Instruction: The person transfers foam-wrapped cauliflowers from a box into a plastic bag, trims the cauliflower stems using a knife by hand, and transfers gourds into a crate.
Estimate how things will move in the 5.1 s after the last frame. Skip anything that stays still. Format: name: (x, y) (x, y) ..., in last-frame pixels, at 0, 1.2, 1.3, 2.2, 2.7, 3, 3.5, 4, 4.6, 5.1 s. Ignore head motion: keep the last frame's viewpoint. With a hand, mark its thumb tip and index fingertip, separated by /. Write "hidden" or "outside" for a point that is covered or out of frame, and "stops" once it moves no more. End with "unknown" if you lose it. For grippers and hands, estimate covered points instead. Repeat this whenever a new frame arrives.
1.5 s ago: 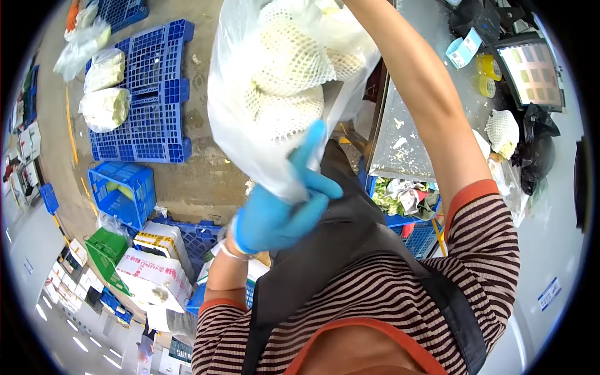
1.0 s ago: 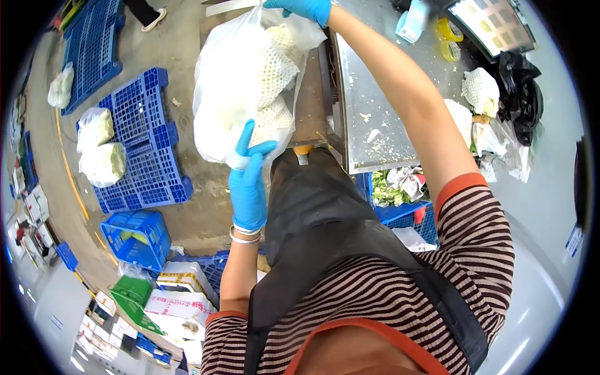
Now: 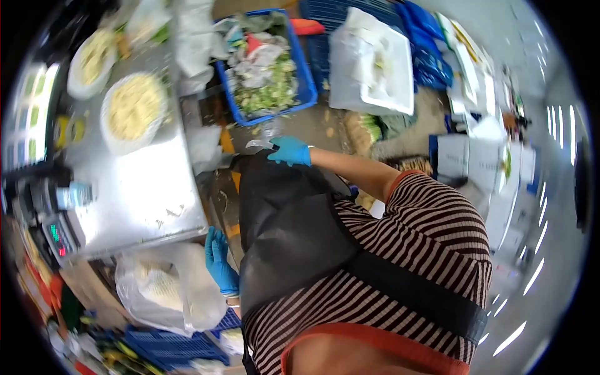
white foam box: (372, 66) (378, 80) (377, 83) (387, 75) (377, 62) (325, 65) (279, 95) (288, 75) (281, 82) (281, 82)
curved knife with wooden handle: hidden hidden hidden hidden hidden hidden (333, 132) (314, 40) (333, 29) (372, 34)
green-stemmed cauliflower in foam net: hidden (384, 63) (384, 63) (384, 55) (369, 28) (321, 29) (291, 45) (306, 32) (319, 36) (348, 30)
clear plastic box liner: (377, 66) (391, 66) (389, 66) (404, 57) (396, 55) (342, 62) (282, 79) (299, 49) (290, 98) (290, 98)
left hand: (215, 242)/(212, 231) (367, 93)/(359, 93) (365, 93)/(360, 95) (375, 59)/(364, 60) (363, 91)/(351, 94) (293, 105)/(280, 108) (203, 107)/(193, 101) (298, 95)/(296, 81) (314, 75)/(309, 67) (335, 52)/(319, 48)
right hand: (270, 158)/(270, 152) (402, 107)/(407, 109) (403, 104)/(406, 107) (422, 94)/(420, 97) (424, 100)/(423, 101) (386, 102)/(390, 106) (335, 142)/(330, 139) (317, 48)/(318, 48) (328, 34)/(322, 24) (362, 32)/(350, 28)

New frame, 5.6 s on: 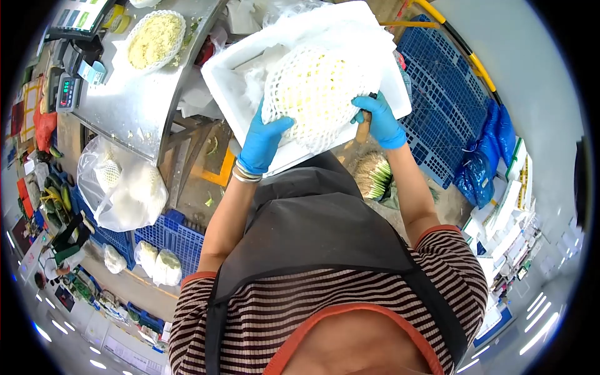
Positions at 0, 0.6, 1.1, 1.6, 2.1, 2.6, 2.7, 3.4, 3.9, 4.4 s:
curved knife with wooden handle: (367, 112) (202, 175) (161, 197) (190, 119) (170, 212) (190, 234) (186, 229) (217, 193) (191, 191) (177, 192)
green-stemmed cauliflower in foam net: (314, 96) (171, 203) (141, 221) (183, 218) (174, 228) (179, 226) (177, 228) (166, 234) (167, 209) (176, 207)
left hand: (292, 119)/(284, 89) (156, 187)/(171, 168) (137, 198)/(147, 184) (148, 171)/(161, 161) (155, 180)/(169, 169) (164, 182)/(173, 166) (163, 183)/(173, 167) (137, 193)/(145, 175) (136, 199)/(142, 180) (150, 173)/(162, 159)
right hand: (355, 98)/(349, 92) (186, 186)/(198, 161) (156, 215)/(157, 204) (181, 130)/(198, 116) (176, 216)/(183, 209) (190, 230)/(200, 223) (186, 227)/(196, 221) (203, 183)/(206, 196) (178, 209)/(170, 180) (176, 200)/(178, 186)

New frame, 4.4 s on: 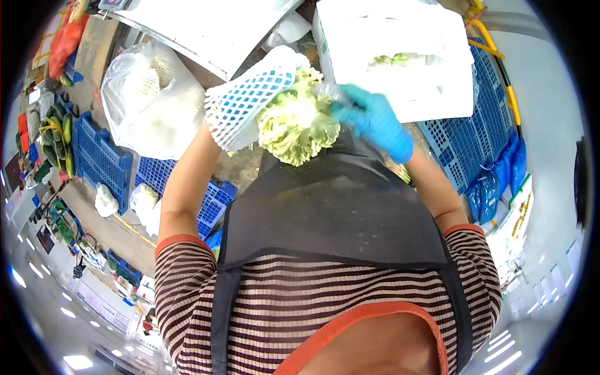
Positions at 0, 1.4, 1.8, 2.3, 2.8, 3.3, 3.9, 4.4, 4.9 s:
translucent plastic bag of cauliflowers: (153, 101) (153, 101) (153, 101) (153, 101) (153, 101) (153, 101) (147, 110) (162, 112) (157, 109)
curved knife with wooden handle: (336, 96) (358, 106) (377, 74) (397, 43) (360, 61) (203, 95) (147, 123) (151, 116) (156, 109)
green-stemmed cauliflower in foam net: (295, 120) (310, 119) (324, 127) (337, 142) (257, 132) (162, 48) (111, 119) (120, 114) (114, 118)
left hand: (279, 67)/(295, 59) (301, 82)/(323, 81) (309, 84)/(339, 72) (299, 111)/(321, 102) (209, 124)/(221, 97) (112, 128)/(92, 143) (102, 143)/(98, 147) (122, 123)/(114, 120) (124, 136)/(117, 125)
right hand: (338, 104)/(331, 91) (360, 75)/(351, 60) (358, 66)/(348, 49) (377, 66)/(363, 59) (345, 51)/(313, 22) (167, 38)/(168, 42) (145, 135)/(151, 129) (144, 93)/(148, 90) (136, 108)/(140, 90)

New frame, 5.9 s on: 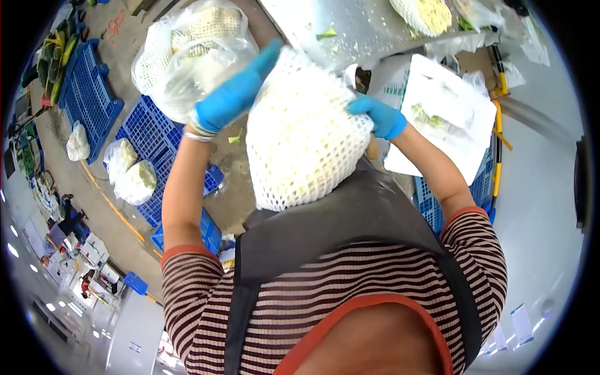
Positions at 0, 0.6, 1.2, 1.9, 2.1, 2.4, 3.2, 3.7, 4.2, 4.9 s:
curved knife with wooden handle: (369, 142) hidden hidden hidden hidden hidden (384, 163) (374, 207) (377, 217) (367, 183)
large cauliflower in foam net: (305, 131) (323, 146) (334, 184) (304, 185) (295, 191) (313, 194) (319, 180) (316, 180) (310, 185) (318, 191)
left hand: (261, 77)/(272, 56) (285, 133)/(297, 123) (311, 150)/(326, 133) (260, 177)/(269, 153) (259, 160)/(277, 148) (277, 170)/(287, 161) (300, 145)/(306, 130) (288, 154)/(290, 134) (273, 175)/(275, 158) (287, 190)/(289, 175)
right hand: (347, 101)/(326, 98) (375, 153)/(371, 130) (386, 160)/(384, 156) (343, 169)/(333, 152) (332, 191)/(320, 176) (304, 144)/(299, 144) (365, 131)/(357, 136) (386, 207)/(386, 202) (385, 213)/(387, 209) (380, 189)/(383, 182)

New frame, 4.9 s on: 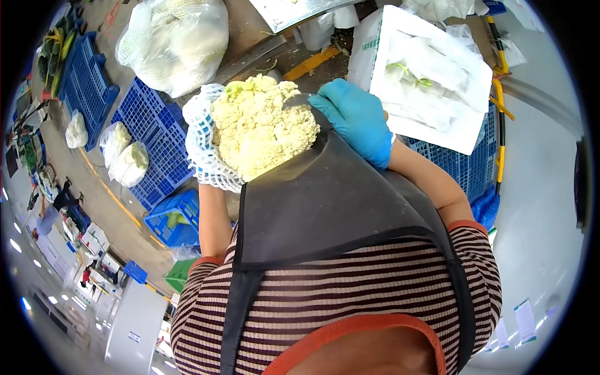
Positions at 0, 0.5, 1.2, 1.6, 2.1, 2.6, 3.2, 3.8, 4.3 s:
curved knife with wooden handle: (303, 100) (318, 115) (309, 98) (317, 98) (311, 92) (291, 99) (295, 108) (302, 120) hidden
large cauliflower in foam net: (261, 127) (263, 127) (264, 122) (262, 121) (251, 121) (253, 125) (264, 118) (284, 97) (320, 103)
left hand: (206, 109)/(213, 97) (210, 103)/(215, 93) (206, 102)/(220, 90) (207, 100)/(217, 90) (203, 106)/(212, 95) (196, 106)/(203, 96) (222, 86)/(226, 65) (257, 65)/(264, 43) (294, 43)/(310, 31)
right hand: (319, 105)/(327, 102) (330, 110)/(335, 107) (323, 98)/(327, 95) (329, 101)/(334, 105) (321, 94)/(327, 104) (309, 96)/(317, 102) (302, 100)/(311, 101) (318, 115)/(321, 115) (311, 18)/(294, 16)

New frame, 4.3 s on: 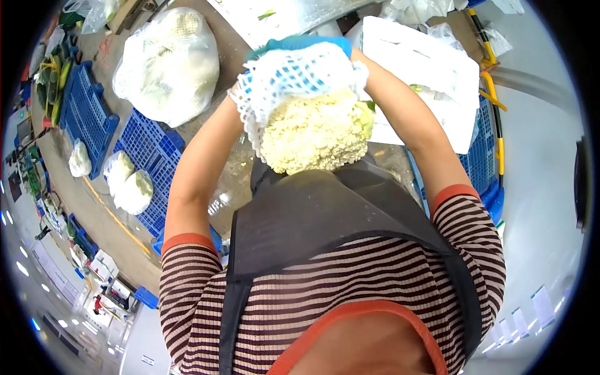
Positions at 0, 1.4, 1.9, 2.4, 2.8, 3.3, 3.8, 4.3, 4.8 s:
translucent plastic bag of cauliflowers: (169, 67) (158, 67) (159, 56) (201, 40) stops
curved knife with wooden handle: hidden hidden (184, 65) (336, 73) (416, 99) (467, 102) (442, 70) (443, 91) (442, 112)
large cauliflower in foam net: (311, 122) (203, 12) (171, 35) hidden hidden hidden hidden hidden hidden
clear plastic box liner: (428, 86) (428, 86) (428, 86) (428, 86) (413, 79) (449, 77) (434, 69) (440, 75) (437, 85)
left hand: (279, 68)/(293, 55) (167, 76)/(157, 72) (150, 92)/(152, 83) (214, 50)/(214, 27) (421, 106)/(426, 104) (441, 55)/(439, 55) (443, 55)/(442, 55) (445, 58)/(444, 57) (438, 84)/(445, 87)
right hand: (291, 42)/(276, 42) outside/(204, 1) (157, 90)/(152, 77) (382, 53)/(379, 50) (432, 88)/(429, 87) (469, 82)/(464, 79) (440, 66)/(446, 71) (423, 74)/(427, 69) (389, 83)/(381, 87)

